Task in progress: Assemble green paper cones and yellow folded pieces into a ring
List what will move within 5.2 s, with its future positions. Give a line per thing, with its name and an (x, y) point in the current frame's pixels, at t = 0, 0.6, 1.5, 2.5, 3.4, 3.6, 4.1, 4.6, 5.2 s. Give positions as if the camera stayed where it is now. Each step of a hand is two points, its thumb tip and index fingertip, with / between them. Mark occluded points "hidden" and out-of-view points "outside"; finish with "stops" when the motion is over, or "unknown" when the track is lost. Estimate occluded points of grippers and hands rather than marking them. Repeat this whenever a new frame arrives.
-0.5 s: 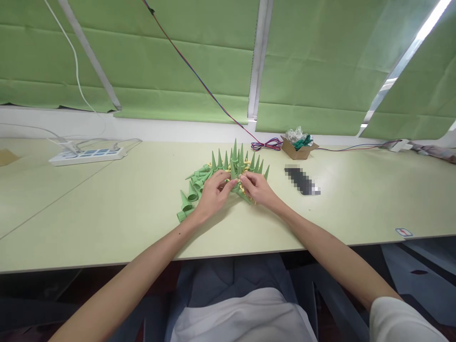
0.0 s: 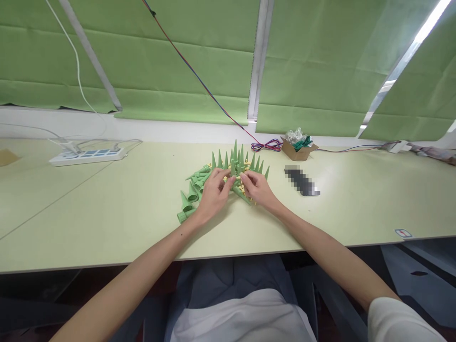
green paper cone: (234, 173) (236, 182) (236, 177) (234, 186) (235, 172) (235, 170) (237, 186) (237, 188) (235, 176)
left hand: (234, 177)/(234, 177) (234, 171)/(235, 194) (239, 184)/(229, 189) (233, 173)/(226, 189) (236, 180)/(235, 182) (234, 178)/(233, 173) (234, 173)/(230, 192) (239, 178)/(232, 190) (240, 183)/(232, 182)

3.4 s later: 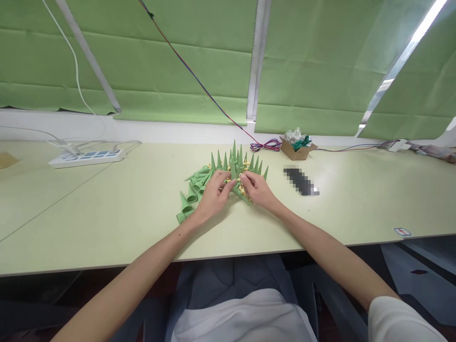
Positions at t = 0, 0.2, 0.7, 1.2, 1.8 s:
green paper cone: (234, 172) (233, 171) (236, 187) (236, 189) (234, 176)
left hand: (235, 180)/(234, 182) (233, 178)/(232, 173) (233, 173)/(229, 192) (237, 178)/(231, 191) (239, 183)/(231, 183)
right hand: (240, 175)/(246, 186) (240, 174)/(245, 185) (239, 176)/(238, 181) (240, 176)/(240, 182) (240, 175)/(247, 186)

